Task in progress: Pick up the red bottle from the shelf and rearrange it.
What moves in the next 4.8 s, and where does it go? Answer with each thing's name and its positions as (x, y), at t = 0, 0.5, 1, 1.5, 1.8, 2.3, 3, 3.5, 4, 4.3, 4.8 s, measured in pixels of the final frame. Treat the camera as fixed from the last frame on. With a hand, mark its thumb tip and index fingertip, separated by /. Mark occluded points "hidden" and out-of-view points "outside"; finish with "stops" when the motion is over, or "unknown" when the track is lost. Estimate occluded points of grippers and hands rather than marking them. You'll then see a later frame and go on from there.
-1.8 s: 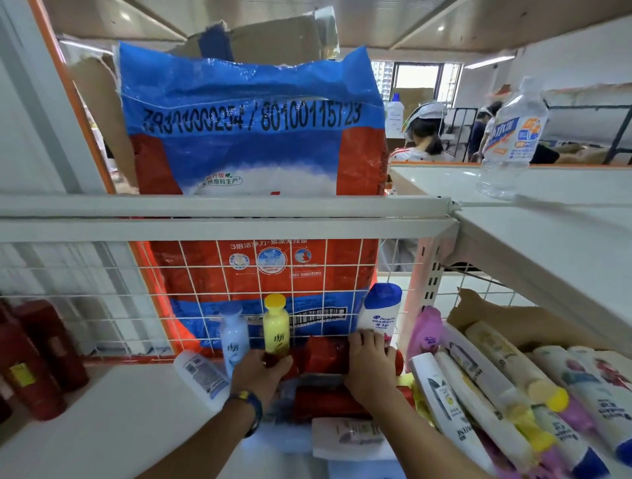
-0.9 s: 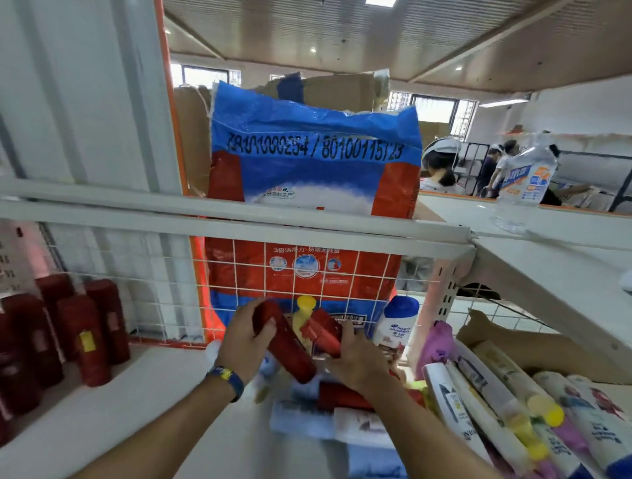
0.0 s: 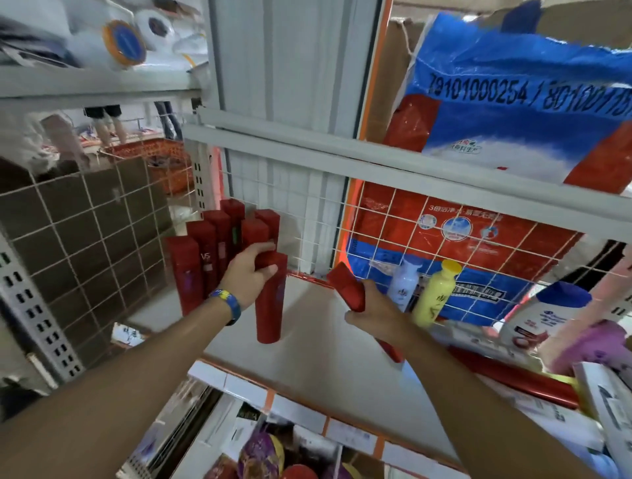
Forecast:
red shampoo bottle with purple label: (270, 298) (264, 305) (263, 310) (225, 313) (221, 311) (221, 312) (222, 311) (229, 301) (237, 296) (241, 291) (233, 290)
red shampoo bottle with purple label: (361, 308) (325, 308) (327, 298) (286, 282) (272, 275) (250, 266) (244, 263) stops
left hand: (274, 267)/(276, 246) (267, 277)/(269, 257) (282, 298)/(274, 272) (235, 295)/(220, 271) (231, 294)/(217, 271) (227, 297)/(220, 268) (230, 295)/(220, 265) (235, 270)/(227, 247) (238, 271)/(223, 243) (219, 280)/(217, 266) (219, 293)/(221, 291)
right hand: (346, 315)/(355, 292) (296, 315)/(321, 288) (314, 302)/(328, 286) (273, 293)/(287, 274) (258, 287)/(270, 272) (237, 280)/(248, 272) (236, 283)/(242, 275) (249, 330)/(251, 318) (229, 323)/(235, 302) (230, 319)/(236, 300) (223, 319)/(228, 302)

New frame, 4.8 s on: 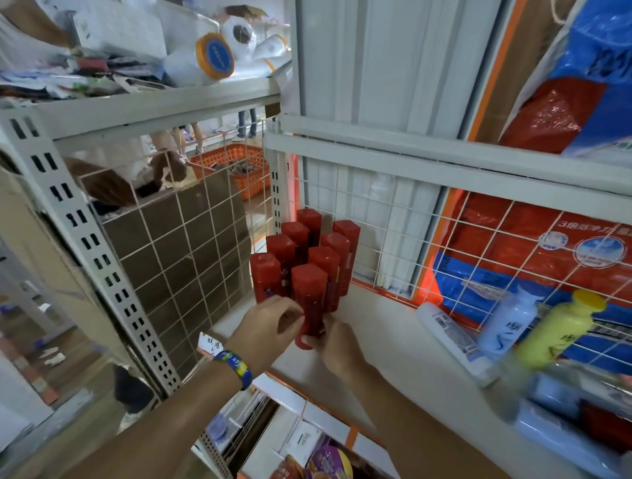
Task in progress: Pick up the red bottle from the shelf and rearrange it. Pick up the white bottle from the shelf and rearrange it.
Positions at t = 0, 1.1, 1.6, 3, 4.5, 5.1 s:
red VS shampoo bottle: (606, 427) (606, 427) (606, 427) (600, 419) (582, 391) (419, 347)
white Pantene bottle with purple label: outside outside outside outside outside (597, 429)
left hand: (303, 318)/(305, 315) (432, 333)/(420, 312) (449, 378)/(442, 343) outside outside (507, 386)/(487, 360)
right hand: (302, 338)/(306, 320) (439, 340)/(446, 320) (486, 402)/(503, 386) outside outside (590, 411)/(601, 377)

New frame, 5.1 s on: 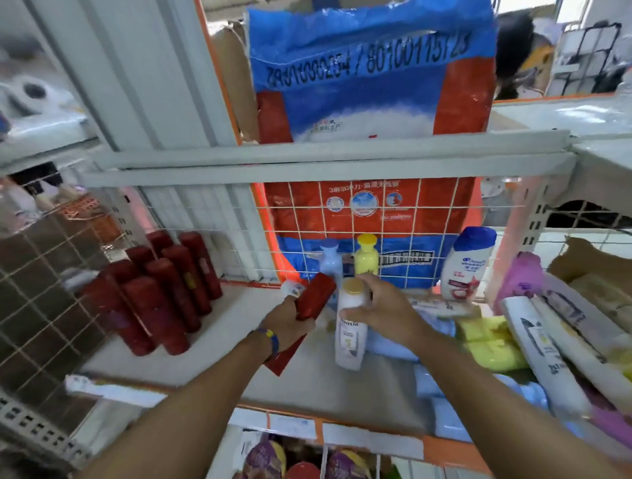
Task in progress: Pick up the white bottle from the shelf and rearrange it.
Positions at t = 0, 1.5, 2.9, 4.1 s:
red VS shampoo bottle: (301, 321) (193, 328) (204, 332) (193, 316)
white Pantene bottle with purple label: (352, 326) (278, 310) (262, 301) (262, 301)
left hand: (315, 321)/(305, 308) (215, 321)/(186, 321) (200, 340)/(196, 318) (143, 356)/(149, 335)
right hand: (345, 315)/(345, 289) (270, 303)/(282, 287) (227, 335)/(214, 314) (186, 350)/(193, 331)

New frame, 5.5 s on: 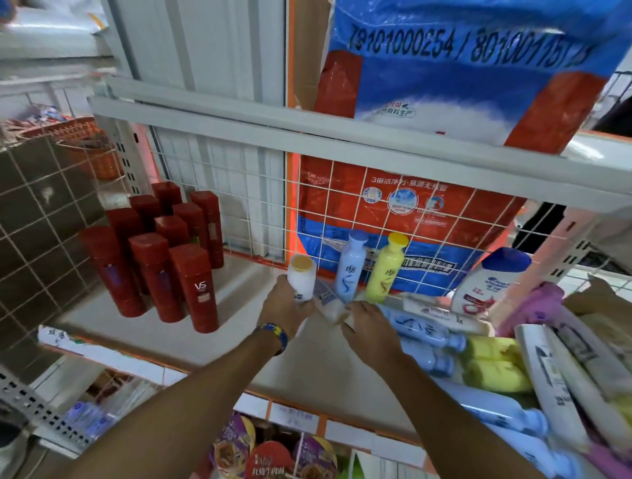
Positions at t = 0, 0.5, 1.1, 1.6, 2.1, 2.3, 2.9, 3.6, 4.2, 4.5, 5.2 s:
white Pantene bottle with purple label: (300, 283) (260, 290) (257, 292) (256, 294) (257, 291) (257, 292) (256, 292) (261, 279) (276, 259) (278, 258) (277, 270)
white Pantene bottle with gold cap: (329, 302) (309, 290) (300, 265) (299, 254) (287, 247) (286, 245) (285, 246) (288, 237) stops
left hand: (315, 303)/(298, 284) (277, 308)/(258, 286) (275, 308)/(257, 285) (273, 316)/(254, 290) (272, 313)/(254, 289) (272, 314)/(253, 288) (273, 313)/(253, 291) (276, 297)/(255, 280) (289, 280)/(271, 263) (290, 281)/(271, 265) (316, 325)/(295, 302)
right hand: (345, 320)/(347, 306) (318, 318)/(330, 296) (286, 258)/(312, 261) (287, 265)/(300, 257) (278, 271)/(287, 259) (276, 270)/(285, 257) (275, 272)/(285, 258) (284, 298)/(296, 286) (317, 301)/(328, 283) (327, 311)/(340, 290) (411, 348)/(430, 329)

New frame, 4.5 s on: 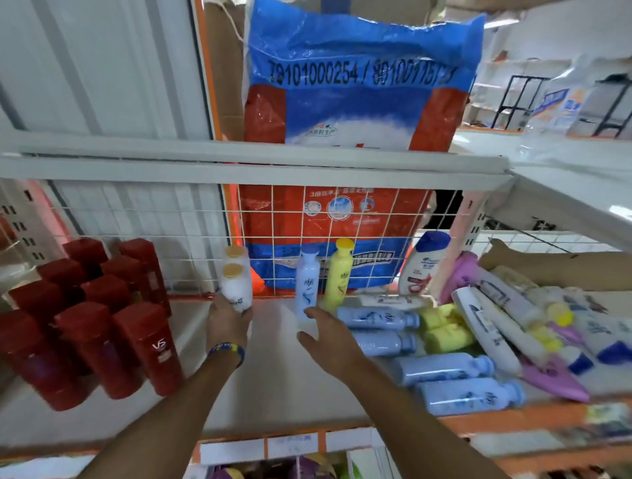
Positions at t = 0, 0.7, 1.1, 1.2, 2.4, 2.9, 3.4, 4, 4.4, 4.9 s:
white Pantene bottle with yellow label: (528, 291) (528, 291) (528, 291) (528, 291) (516, 281) (532, 285) (579, 303) (596, 323) (610, 314) (515, 296)
white Pantene bottle with dark label: (506, 298) (506, 298) (506, 298) (506, 298) (506, 298) (506, 298) (517, 312) (537, 309) (569, 295) (489, 282)
left hand: (254, 310)/(230, 300) (291, 346)/(264, 330) (375, 359)/(354, 334) (392, 356)/(376, 328) (474, 336)/(466, 311) (508, 324)/(510, 302) (511, 313)/(527, 305) (545, 316)/(553, 303) (576, 307)/(575, 286) (510, 292)/(498, 266)
right hand: (300, 329)/(306, 305) (383, 339)/(393, 317) (443, 340)/(450, 324) (463, 341)/(472, 321) (532, 287)/(525, 286) (553, 307)/(563, 287) (600, 329)/(623, 308) (622, 347)/outside (628, 337)/outside (536, 318)/(543, 294)

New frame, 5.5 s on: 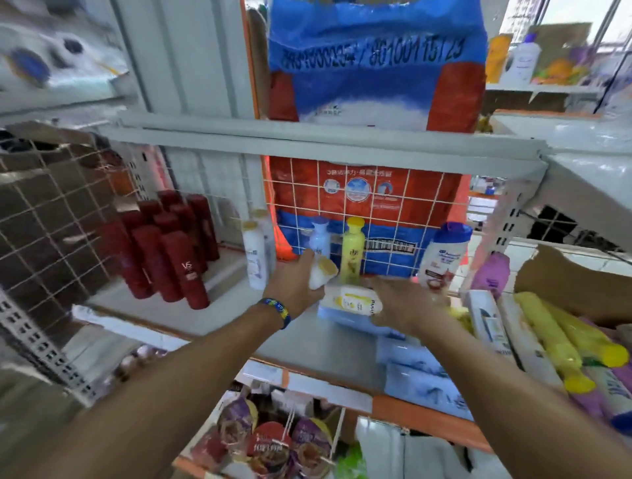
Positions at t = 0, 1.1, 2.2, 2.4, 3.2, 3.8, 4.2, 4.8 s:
white Pantene bottle with yellow label: (355, 300) (283, 282) (249, 267) (248, 266) (242, 265) (244, 259) stops
white Pantene bottle with dark label: (320, 272) (235, 273) (215, 292) (215, 294) (215, 295) (230, 283) stops
left hand: (323, 283)/(314, 257) (243, 278)/(231, 262) (226, 289)/(215, 269) (226, 295)/(216, 274) (224, 304)/(210, 290) (234, 295)/(227, 281) (238, 295)/(230, 282) (231, 315)/(221, 302)
right hand: (372, 311)/(359, 275) (283, 278)/(292, 257) (242, 282)/(255, 271) (240, 282)/(254, 270) (237, 280)/(249, 269) (254, 279)/(264, 267) (274, 279)/(283, 263) (300, 238)/(304, 223)

